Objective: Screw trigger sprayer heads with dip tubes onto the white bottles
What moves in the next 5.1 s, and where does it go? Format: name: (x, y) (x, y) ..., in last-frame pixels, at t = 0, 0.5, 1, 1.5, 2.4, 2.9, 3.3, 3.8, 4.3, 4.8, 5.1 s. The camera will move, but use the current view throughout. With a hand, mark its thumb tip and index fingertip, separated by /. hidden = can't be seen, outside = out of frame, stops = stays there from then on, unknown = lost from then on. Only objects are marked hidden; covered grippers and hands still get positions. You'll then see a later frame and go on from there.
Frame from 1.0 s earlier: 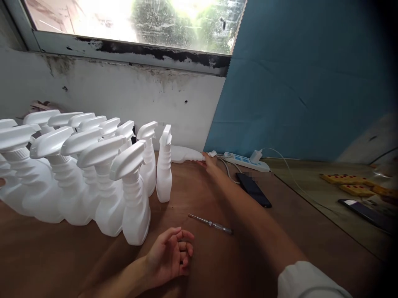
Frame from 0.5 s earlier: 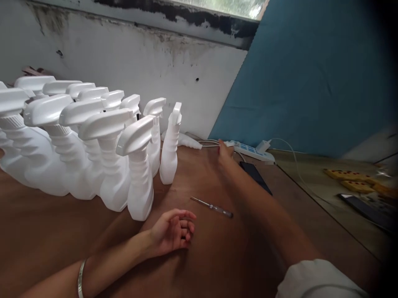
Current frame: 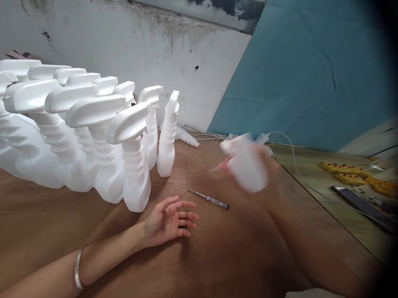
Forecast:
white trigger sprayer head: (246, 161) (188, 220) (187, 231) (178, 229) (174, 211) (175, 209) (177, 211) (177, 217) (177, 214) (178, 214) (178, 222)
thin dip tube: (215, 169) (245, 206) (232, 222) (256, 205) (197, 184) stops
clear-handled screwdriver: (209, 199) (209, 199) (209, 199) (209, 199) (216, 198) (223, 229) (222, 238) (219, 215) (214, 206) (213, 205) (216, 210)
left hand: (179, 198)/(195, 208) (192, 217)/(196, 215) (190, 251)/(186, 238) (181, 248)/(174, 236) (179, 223)/(177, 212) (179, 219)/(176, 210) (181, 224)/(178, 213) (178, 230)/(177, 222) (177, 226)/(173, 221) (178, 226)/(176, 221) (178, 235)/(174, 230)
right hand: (227, 158)/(218, 153) (197, 218)/(190, 202) (199, 246)/(206, 251) (213, 202)/(213, 207) (225, 201)/(225, 202) (231, 240)/(233, 233) (226, 251)/(226, 246) (224, 215)/(227, 209) (223, 199)/(225, 202) (224, 198)/(224, 201) (224, 203)/(226, 203)

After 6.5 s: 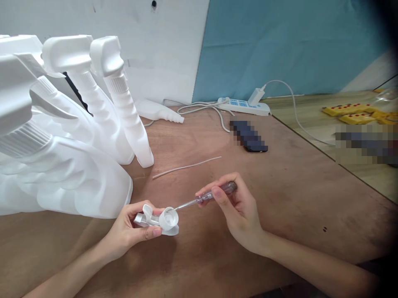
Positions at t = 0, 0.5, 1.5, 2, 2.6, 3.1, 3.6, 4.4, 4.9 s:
white trigger sprayer head: (158, 219) (160, 236) (181, 201) (252, 209) (261, 197) stops
clear-handled screwdriver: (205, 197) (199, 206) (249, 183) (270, 193) (194, 136) (128, 88) (229, 140) (247, 198) (269, 172)
white plastic bottle: (137, 131) (137, 131) (137, 131) (137, 131) (137, 131) (132, 138) (183, 156) (187, 185) (196, 189)
white trigger sprayer head: (107, 56) (107, 56) (107, 56) (107, 56) (107, 56) (104, 59) (243, 49) (265, 137) (373, 144)
left hand: (162, 231)/(163, 222) (162, 250)/(165, 237) (190, 215)/(188, 200) (200, 202)/(198, 182) (170, 210)/(168, 181) (169, 218)/(171, 188) (154, 221)/(161, 207) (151, 199)/(171, 216) (152, 192)/(174, 233)
right hand: (215, 187)/(219, 189) (209, 192)/(212, 193) (240, 187)/(235, 192) (252, 204)/(247, 201) (226, 143)/(226, 143) (91, 94)/(119, 92) (213, 71)/(219, 92) (252, 146)/(233, 147) (299, 162)/(292, 144)

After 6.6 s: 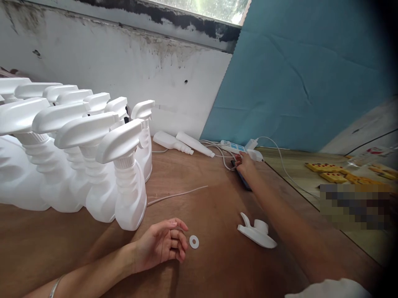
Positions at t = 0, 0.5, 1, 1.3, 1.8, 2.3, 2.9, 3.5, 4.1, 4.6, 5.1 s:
clear-handled screwdriver: hidden hidden (196, 229) (198, 232) (207, 247) (195, 206) (182, 188) (168, 186) (226, 232) (195, 249) (222, 249)
white trigger sprayer head: (253, 155) (268, 136) (170, 228) (169, 229) (171, 231) (169, 221) (165, 217) (168, 228) (167, 221) (168, 222) (172, 235)
thin dip tube: hidden (223, 170) (217, 200) (219, 199) (234, 199) (208, 180) (192, 167) (174, 192) (178, 194) stops
left hand: (176, 223)/(184, 231) (180, 230)/(187, 228) (179, 222)/(188, 233) (183, 228)/(187, 232) (185, 232)/(188, 234) (182, 220)/(179, 220) (177, 219)/(175, 221) (179, 230)/(177, 228) (171, 216)/(177, 225) (171, 211)/(171, 233) (176, 220)/(172, 242)
right hand: (242, 147)/(240, 149) (250, 149)/(250, 142) (191, 231)/(177, 217) (194, 224)/(182, 221) (197, 228)/(192, 232) (183, 213)/(185, 215) (179, 192)/(182, 194) (158, 189)/(158, 194) (239, 235)/(225, 238) (204, 272)/(207, 286) (217, 251)/(223, 256)

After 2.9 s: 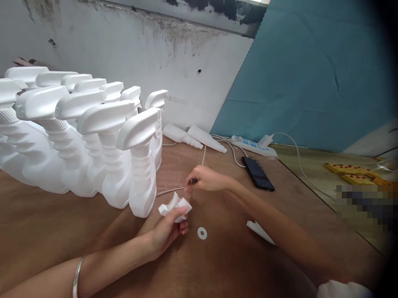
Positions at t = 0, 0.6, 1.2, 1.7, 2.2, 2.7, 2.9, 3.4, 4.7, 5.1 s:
clear-handled screwdriver: (193, 181) (178, 178) (243, 228) (206, 240) (236, 244) (232, 239) (233, 219) (227, 206) (309, 234) (297, 201)
white trigger sprayer head: (175, 208) (181, 215) (195, 203) (198, 202) (206, 211) (211, 209) (213, 208) (207, 210) (270, 206) (291, 217)
thin dip tube: (203, 161) (184, 185) (188, 187) stops
left hand: (188, 210)/(185, 212) (190, 220)/(188, 219) (182, 207)/(187, 216) (182, 202)/(182, 223) (187, 211)/(182, 232) (190, 209)/(185, 231) (190, 207)/(187, 231) (187, 209)/(181, 232) (227, 199)/(210, 193) (253, 199)/(250, 216)
right hand: (189, 184)/(192, 187) (169, 180)/(168, 186) (259, 229)/(242, 231) (216, 262)/(220, 275) (232, 244)/(238, 249) (230, 238)/(244, 253) (227, 220)/(239, 226) (224, 211)/(237, 210) (315, 245)/(294, 230) (277, 210)/(280, 205)

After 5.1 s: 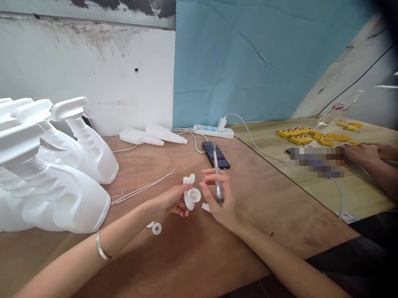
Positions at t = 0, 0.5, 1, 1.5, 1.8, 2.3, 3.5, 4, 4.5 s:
clear-handled screwdriver: (218, 175) (193, 178) (193, 173) (167, 188) (162, 191) (148, 202) stops
white trigger sprayer head: (191, 193) (193, 196) (189, 182) (186, 187) stops
white plastic bottle: (70, 200) (70, 200) (70, 200) (79, 202) (103, 210) (127, 208) (130, 226) (131, 207) (151, 149)
white trigger sprayer head: (22, 145) (22, 145) (22, 145) (50, 140) (156, 171) (191, 160) (246, 135) (113, 245) (136, 154)
thin dip tube: hidden hidden hidden hidden hidden hidden (194, 162) (169, 171) hidden
left hand: (194, 183)/(195, 199) (172, 205)/(175, 202) (73, 210)/(29, 196) (82, 216)/(62, 205) (106, 228)/(98, 209) (105, 234)/(105, 212) (104, 215)/(123, 210) (116, 199)/(134, 203) (132, 225)/(133, 231)
right hand: (203, 188)/(203, 183) (195, 195)/(188, 188) (194, 190)/(189, 186) (167, 202)/(164, 195) (131, 210)/(140, 178) (171, 154)/(177, 164) (195, 169)/(183, 154) (141, 217)/(130, 212) (146, 152)/(142, 150)

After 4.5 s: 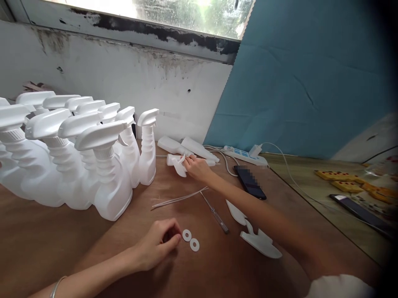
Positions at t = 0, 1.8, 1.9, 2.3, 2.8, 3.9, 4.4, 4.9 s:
clear-handled screwdriver: (215, 213) (215, 213) (215, 213) (215, 213) (215, 213) (215, 213) (215, 213) (211, 203)
white plastic bottle: (193, 161) (179, 159) stops
white trigger sprayer head: (177, 163) (236, 134) (207, 149) (175, 162) (165, 220) (177, 230) (181, 233) (179, 227)
thin dip tube: hidden hidden hidden hidden (214, 202) (241, 197) (188, 187) (180, 192)
left hand: (182, 235)/(181, 241) (178, 238)/(180, 243) (179, 238)/(180, 243) (178, 237)/(179, 242) (178, 235)/(175, 227) (185, 241)/(181, 252) (188, 250)/(183, 242) (185, 244)/(177, 239)
right hand: (189, 164)/(183, 160) (220, 140)/(221, 141) (207, 155)/(205, 152) (184, 166)/(176, 160) (178, 210)/(177, 216) (206, 217)/(203, 224) (159, 201)/(150, 203) (188, 200)/(187, 202)

